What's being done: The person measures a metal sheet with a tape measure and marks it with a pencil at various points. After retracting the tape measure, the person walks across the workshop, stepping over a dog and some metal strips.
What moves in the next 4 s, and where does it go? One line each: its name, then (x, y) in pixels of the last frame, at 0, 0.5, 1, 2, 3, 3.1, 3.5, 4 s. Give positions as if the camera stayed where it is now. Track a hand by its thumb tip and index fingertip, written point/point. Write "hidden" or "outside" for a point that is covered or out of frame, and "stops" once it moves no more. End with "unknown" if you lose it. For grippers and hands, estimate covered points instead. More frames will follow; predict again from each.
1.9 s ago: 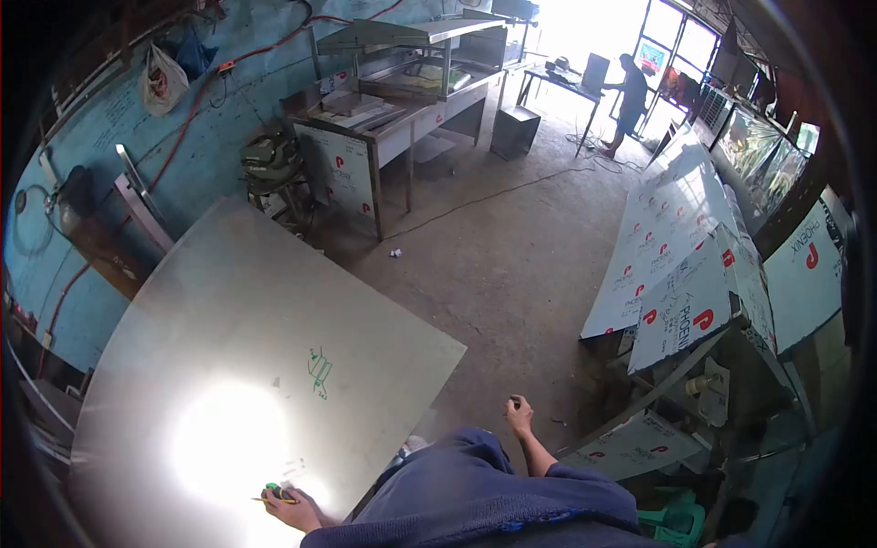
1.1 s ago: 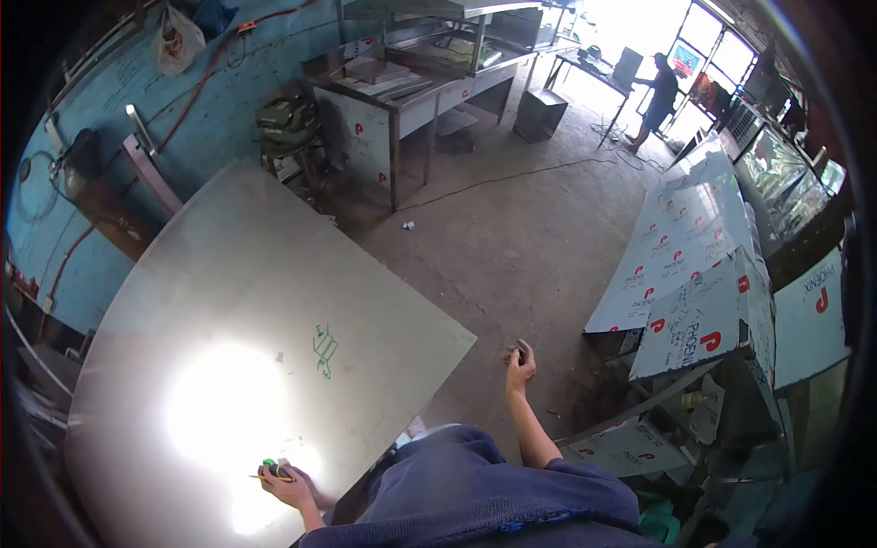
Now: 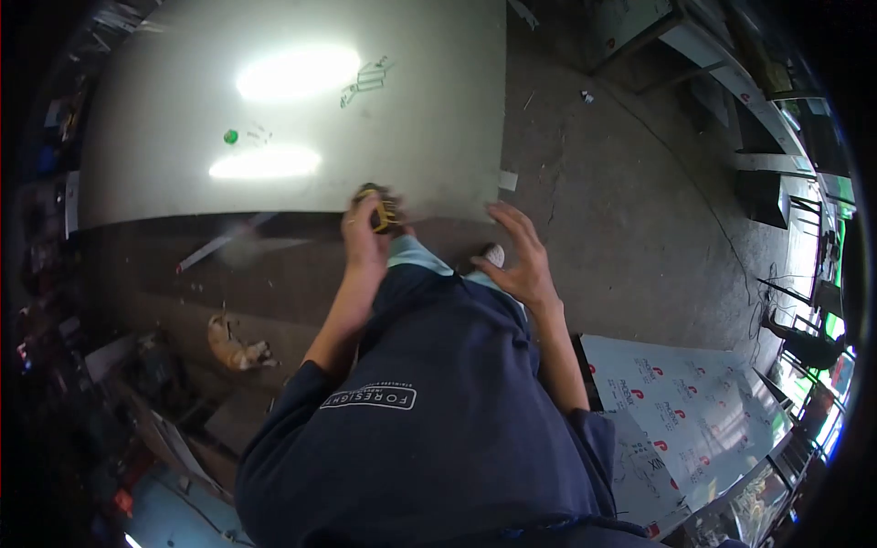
yellow and black tape measure: (380, 208) (476, 253) (457, 182) (477, 55) (476, 65) stops
yellow pencil: (247, 184) (328, 203) (441, 234) (453, 247) (463, 288) (470, 275) (475, 246) (476, 242)
left hand: (372, 195)/(379, 188) (448, 227)/(475, 233) (437, 204)/(449, 188) (443, 224)/(446, 230) (445, 285)/(443, 273) (450, 269)/(446, 259) (462, 229)/(455, 236) (462, 225)/(456, 231)
right hand: (484, 253)/(502, 205) (480, 281)/(457, 232) (450, 208)/(425, 174) (476, 100)/(447, 100) (463, 130)/(451, 132) stops

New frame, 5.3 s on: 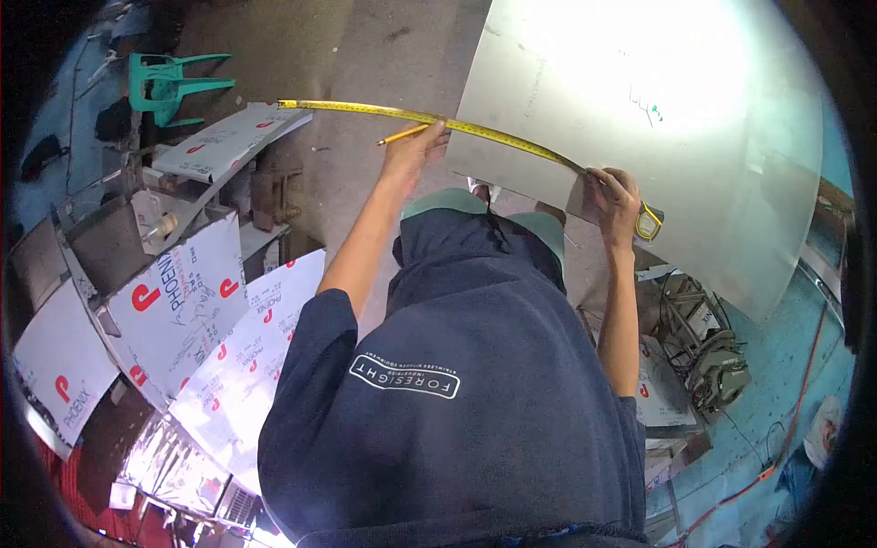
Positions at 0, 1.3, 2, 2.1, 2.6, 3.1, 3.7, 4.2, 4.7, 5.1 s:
yellow and black tape measure: (647, 222) (619, 208) stops
yellow pencil: (404, 133) (403, 133) (398, 147) (390, 162) (437, 160) (437, 159) (439, 159) (439, 160) (442, 157) (433, 157)
left hand: (441, 122)/(442, 121) (446, 126)/(442, 122) (429, 130)/(432, 132) (416, 135)/(419, 132) (457, 147)/(451, 141) stops
right hand: (594, 182)/(593, 168) (549, 159)/(549, 150) stops

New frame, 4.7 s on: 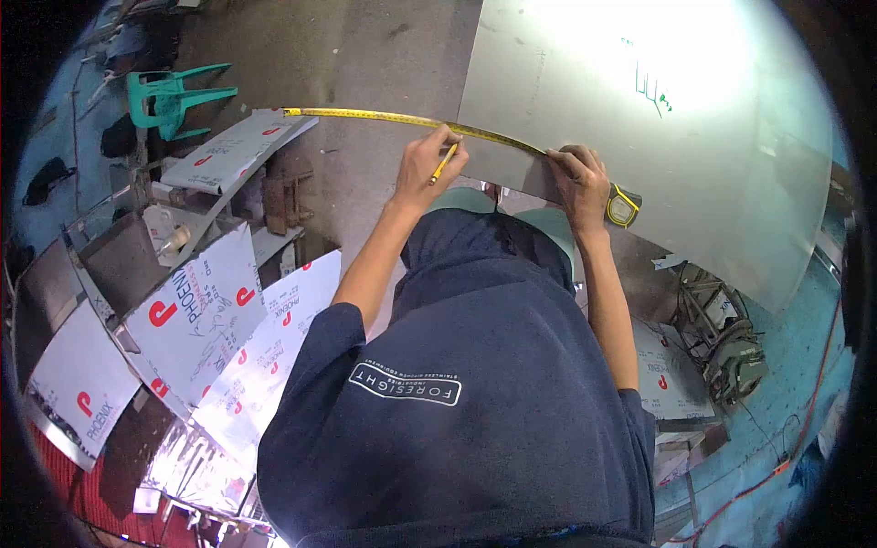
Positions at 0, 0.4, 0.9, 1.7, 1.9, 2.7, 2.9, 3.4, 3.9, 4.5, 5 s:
yellow and black tape measure: (622, 207) (623, 207) (621, 207) (622, 208) (624, 208) (636, 214) (641, 217) (662, 228) (700, 252) (689, 235) (676, 226)
yellow pencil: (444, 162) (435, 162) (443, 162) (391, 157) (399, 148) (407, 145) (410, 145) (376, 144) (399, 139) (408, 140) (418, 144)
left hand: (465, 149)/(456, 143) (460, 147)/(450, 143) (462, 151)/(455, 144) (409, 129)/(419, 131) (426, 121)/(433, 125) (444, 125)/(448, 129) (451, 127)/(451, 132) (411, 114)/(417, 117) (436, 119)/(442, 121) (447, 123)/(453, 129) (455, 129)/(458, 137)
right hand: (553, 163)/(552, 153) (552, 163)/(553, 153) (552, 162)/(553, 152) (554, 161)/(553, 152) (555, 160)/(555, 152) (575, 168)/(574, 158) (580, 170)/(579, 162) (609, 183)/(607, 171) (667, 211)/(667, 201) (678, 218)/(678, 210) (667, 216)/(667, 208)

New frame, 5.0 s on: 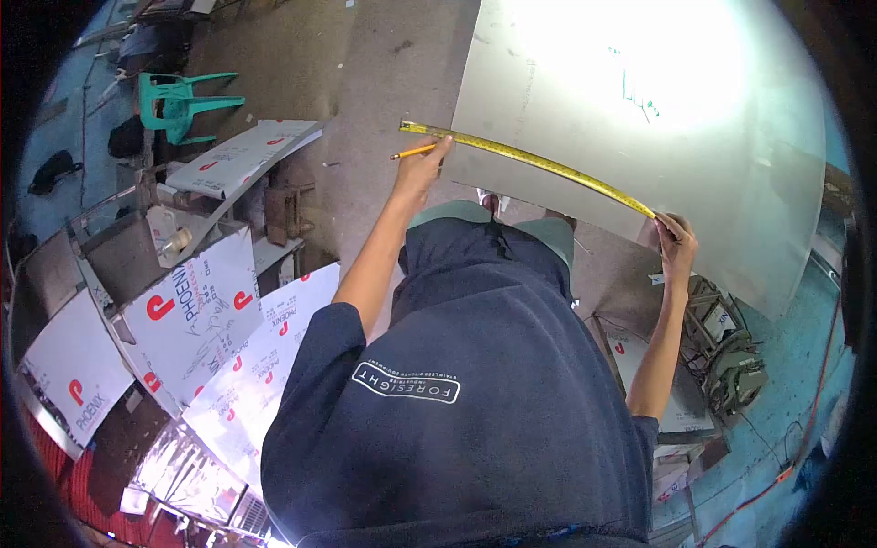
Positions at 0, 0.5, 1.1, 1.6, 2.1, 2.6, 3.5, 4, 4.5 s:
yellow and black tape measure: (667, 227) (665, 226) (666, 226) (669, 229) (676, 236) (705, 250) (740, 265) (730, 261) (732, 278)
yellow pencil: (415, 151) (413, 150) (417, 152) (411, 152) (400, 146) (385, 145) (390, 151) (369, 151) (368, 149)
left hand: (451, 136)/(453, 145) (449, 140)/(451, 144) (448, 141)/(452, 149) (446, 140)/(447, 143) (440, 137)/(428, 140) (427, 136)/(422, 141) (437, 141)/(425, 142) (408, 137)/(406, 137) (406, 135)/(400, 137)
right hand: (659, 221)/(659, 212) (658, 220)/(657, 211) (656, 220)/(656, 209) (654, 222)/(656, 212) (654, 223)/(654, 212) (702, 248)/(708, 233) (726, 254)/(728, 250) (725, 257)/(727, 250) (714, 257)/(716, 247)

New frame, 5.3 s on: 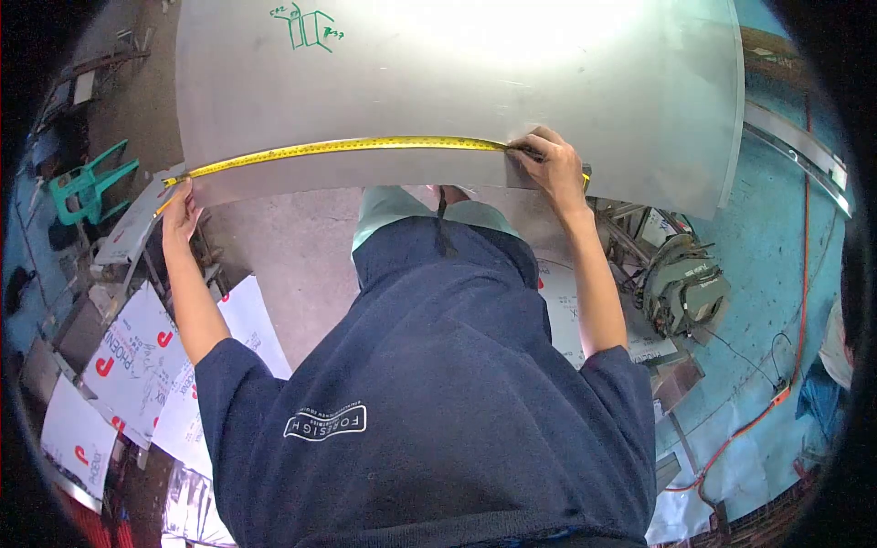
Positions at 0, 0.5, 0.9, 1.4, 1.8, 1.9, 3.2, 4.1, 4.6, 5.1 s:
yellow and black tape measure: (581, 177) (581, 176) (581, 175) (581, 175) (581, 178) (582, 178) (584, 175) (601, 185) (563, 159) (528, 169)
yellow pencil: (166, 204) (167, 202) (166, 202) (165, 205) (169, 226) (169, 238) (459, 112) (463, 111) (202, 214) (185, 200)
left hand: (187, 179)/(190, 178) (186, 178)/(191, 176) (185, 177)/(191, 174) (186, 177)/(190, 176) (172, 200)/(179, 196) (170, 212)/(174, 209) (472, 89)/(472, 76) (473, 95)/(475, 85) (193, 184)/(192, 186) (193, 173)/(202, 174)
right hand: (514, 152)/(515, 145) (514, 154)/(512, 144) (515, 154)/(514, 143) (514, 154)/(513, 144) (514, 153)/(513, 143) (514, 153)/(514, 143) (523, 159)/(520, 143) (544, 159)/(544, 150) (550, 155)/(550, 148) (553, 156)/(554, 152)

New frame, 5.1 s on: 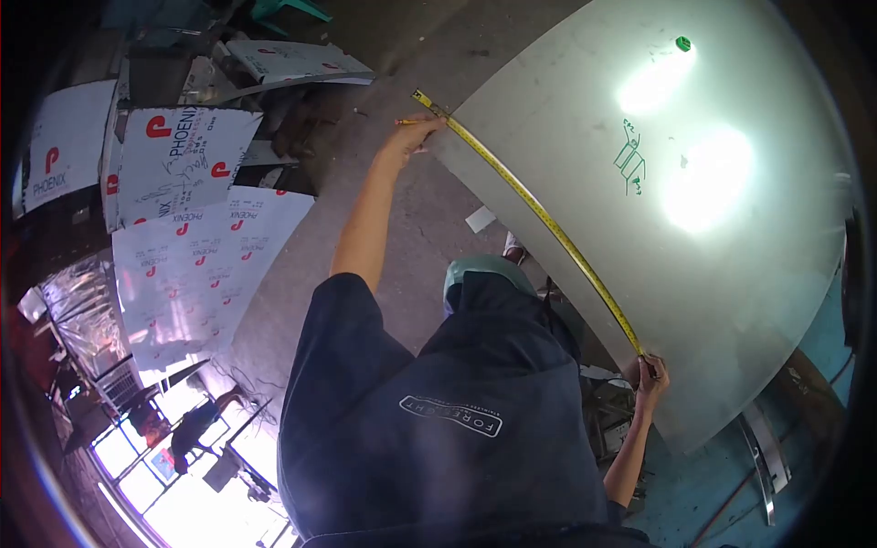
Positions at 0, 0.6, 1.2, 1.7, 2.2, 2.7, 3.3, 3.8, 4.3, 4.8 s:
yellow and black tape measure: (648, 367) (649, 365) (647, 365) (652, 368) (649, 396) stops
yellow pencil: (412, 122) (420, 122) (422, 123) (401, 116) (399, 173) (610, 345) (606, 346) stops
left hand: (447, 117)/(445, 124) (449, 119)/(444, 121) (449, 119)/(445, 121) (434, 115)/(426, 113) (425, 151)/(428, 150) (629, 342)/(629, 336) (620, 342)/(624, 337) stops

